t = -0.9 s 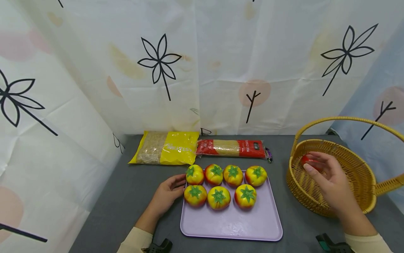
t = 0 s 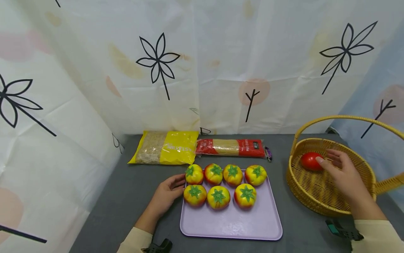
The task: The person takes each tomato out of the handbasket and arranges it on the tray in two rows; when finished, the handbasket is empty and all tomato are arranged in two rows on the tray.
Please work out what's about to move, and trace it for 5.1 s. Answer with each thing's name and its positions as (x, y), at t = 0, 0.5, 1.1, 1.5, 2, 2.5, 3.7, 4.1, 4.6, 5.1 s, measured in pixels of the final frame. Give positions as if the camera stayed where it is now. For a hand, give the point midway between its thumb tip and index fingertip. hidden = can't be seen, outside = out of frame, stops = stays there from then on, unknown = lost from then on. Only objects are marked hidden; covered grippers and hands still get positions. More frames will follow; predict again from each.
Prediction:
red and yellow tomato: (311, 162) (312, 162) (303, 170) (305, 170) (314, 165) (318, 162) (299, 167) (291, 171) (274, 187) (270, 192)
right hand: (325, 155) (314, 160) (302, 170) (302, 170) (313, 163) (316, 161) (299, 165) (291, 170) (271, 188) (267, 195)

